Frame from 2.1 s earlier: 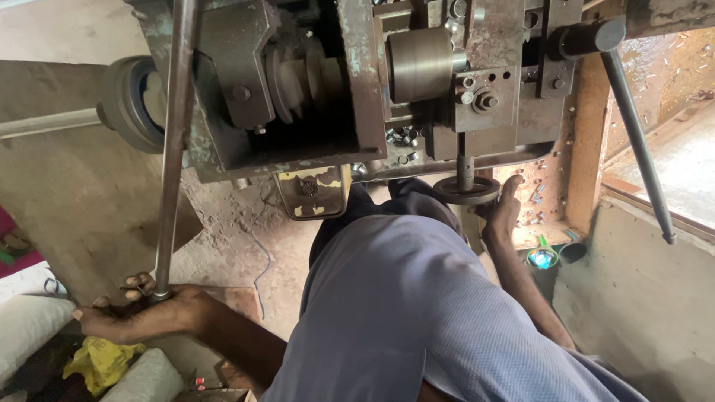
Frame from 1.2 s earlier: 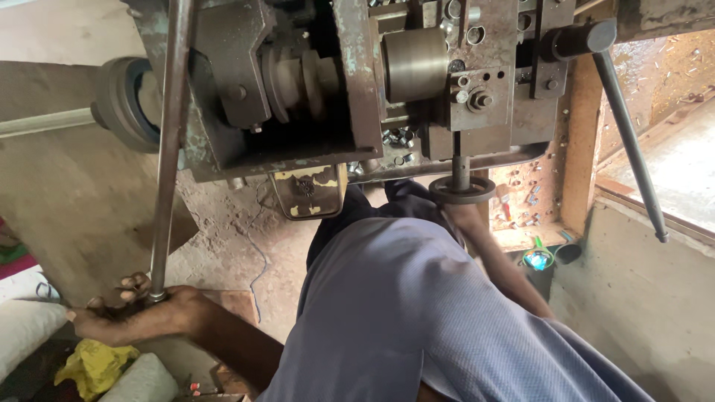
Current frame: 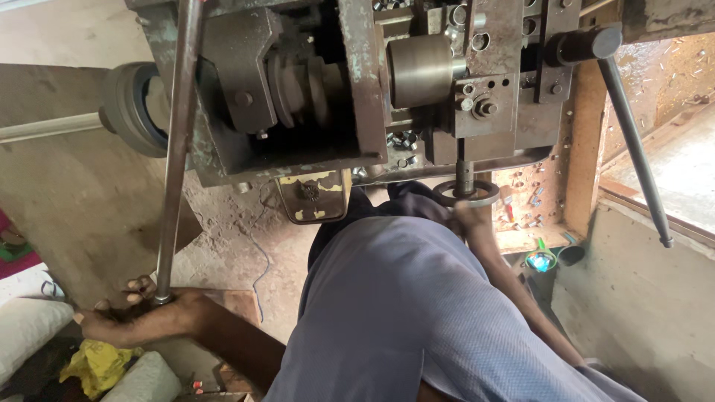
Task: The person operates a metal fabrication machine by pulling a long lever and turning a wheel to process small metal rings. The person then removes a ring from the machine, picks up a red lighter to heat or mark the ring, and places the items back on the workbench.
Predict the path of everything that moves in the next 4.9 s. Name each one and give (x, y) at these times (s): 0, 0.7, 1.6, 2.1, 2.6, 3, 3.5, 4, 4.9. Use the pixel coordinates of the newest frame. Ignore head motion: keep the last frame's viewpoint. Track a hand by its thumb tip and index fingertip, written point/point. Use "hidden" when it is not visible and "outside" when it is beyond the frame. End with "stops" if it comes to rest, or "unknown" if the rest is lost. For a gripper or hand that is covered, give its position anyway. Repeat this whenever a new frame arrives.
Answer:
left hand: (82, 324)/(106, 300) (85, 325)/(108, 302) (92, 326)/(119, 302) (77, 326)/(96, 301) (80, 326)/(105, 301) (85, 326)/(106, 301) (90, 326)/(101, 299) (142, 291)/(116, 297) (86, 326)/(109, 299)
right hand: (460, 197)/(451, 201) (522, 178)/(481, 184) (447, 192)/(439, 188) (479, 204)/(470, 189) (522, 181)/(484, 185) (523, 179)/(482, 184) (435, 209)/(431, 200) (463, 187)/(448, 184) (515, 184)/(481, 190)

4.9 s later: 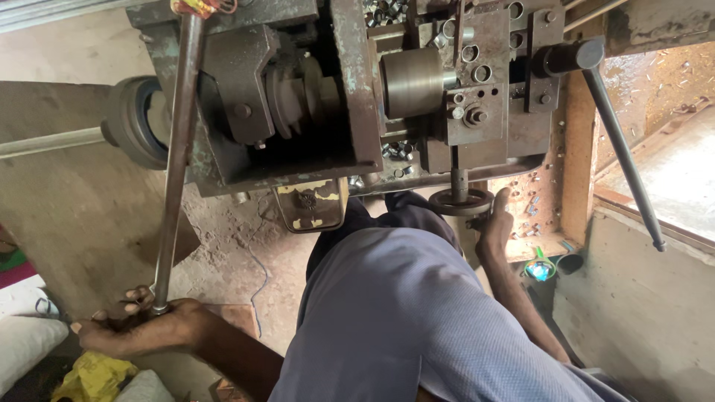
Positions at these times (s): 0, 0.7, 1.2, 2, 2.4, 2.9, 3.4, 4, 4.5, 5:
left hand: (86, 339)/(109, 312) (85, 336)/(105, 311) (136, 330)/(87, 321) (83, 338)/(104, 316) (77, 332)/(109, 318) (83, 338)/(107, 318) (82, 337)/(108, 311) (79, 334)/(104, 315) (78, 338)/(103, 318) (78, 332)/(106, 313)
right hand: (510, 194)/(476, 200) (490, 199)/(466, 218) (456, 225)/(443, 227) (445, 207)/(445, 202) (514, 188)/(476, 193) (516, 187)/(471, 193) (485, 214)/(478, 224) (432, 222)/(430, 222) (459, 209)/(454, 211) (513, 188)/(476, 193)

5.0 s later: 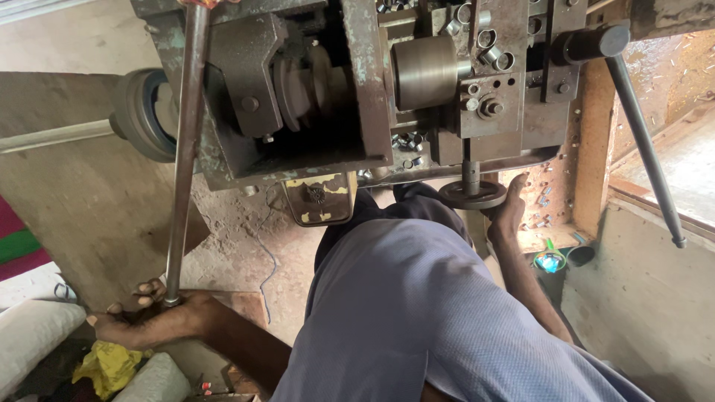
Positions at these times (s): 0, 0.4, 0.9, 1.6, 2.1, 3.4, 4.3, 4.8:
left hand: (91, 322)/(118, 304) (94, 323)/(120, 307) (100, 326)/(114, 300) (93, 332)/(108, 307) (106, 333)/(113, 305) (118, 329)/(126, 304) (91, 325)/(115, 309) (98, 329)/(115, 308)
right hand: (526, 180)/(487, 185) (505, 192)/(479, 190) (455, 218)/(455, 226) (484, 203)/(473, 189) (529, 180)/(488, 185) (451, 194)/(450, 191) (516, 185)/(485, 185) (524, 177)/(483, 183)

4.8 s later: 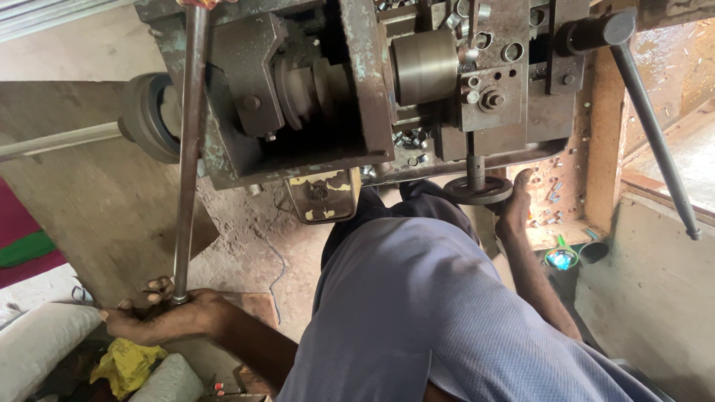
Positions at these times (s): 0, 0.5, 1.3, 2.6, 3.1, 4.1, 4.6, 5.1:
left hand: (110, 323)/(127, 303) (107, 319)/(123, 300) (104, 317)/(124, 298) (114, 323)/(123, 296) (116, 320)/(142, 305) (103, 323)/(133, 305) (108, 321)/(138, 302) (111, 324)/(128, 301)
right hand: (532, 171)/(490, 178) (481, 195)/(477, 189) (494, 208)/(490, 191) (442, 199)/(446, 198) (441, 205)/(446, 200) (531, 177)/(494, 180) (539, 174)/(494, 180) (465, 192)/(463, 191)

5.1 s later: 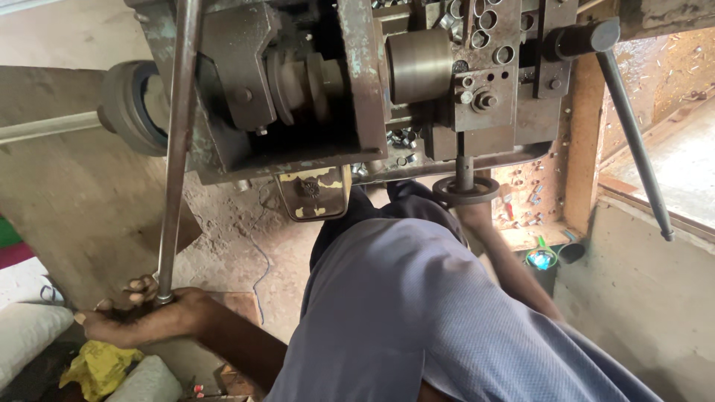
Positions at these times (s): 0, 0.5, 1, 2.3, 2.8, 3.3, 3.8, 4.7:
left hand: (85, 327)/(103, 302) (116, 329)/(118, 300) (81, 326)/(100, 306) (93, 332)/(92, 295) (93, 324)/(122, 301) (83, 326)/(102, 305) (79, 331)/(99, 307) (81, 325)/(98, 305)
right hand: (451, 191)/(449, 190) (458, 190)/(450, 187) (463, 188)/(458, 187) (431, 193)/(429, 191) (439, 195)/(444, 193) (479, 199)/(468, 202) (518, 177)/(481, 181) (444, 188)/(442, 193)

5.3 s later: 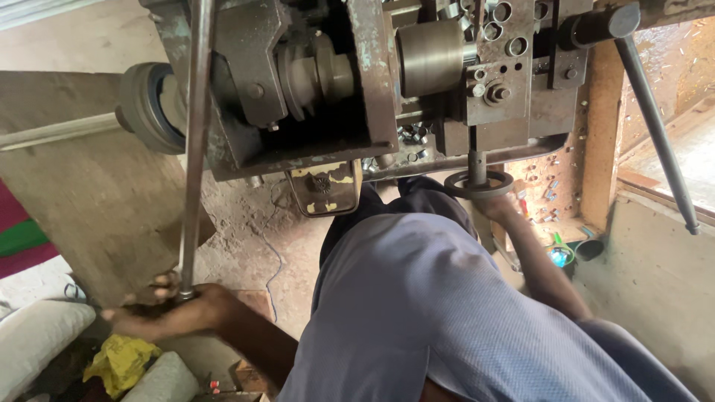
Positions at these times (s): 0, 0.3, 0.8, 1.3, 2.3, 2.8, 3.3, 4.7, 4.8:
left hand: (150, 289)/(114, 309) (107, 319)/(123, 296) (124, 327)/(127, 298) (113, 323)/(115, 293) (124, 320)/(138, 292) (124, 325)/(107, 294) (108, 312)/(122, 290) (115, 320)/(138, 296) (115, 321)/(134, 295)
right hand: (458, 186)/(453, 185) (496, 203)/(490, 193) (527, 176)/(495, 178) (537, 172)/(495, 180) (455, 193)/(455, 186) (489, 192)/(482, 186) (535, 174)/(495, 181) (462, 183)/(453, 184) (448, 190)/(454, 189)

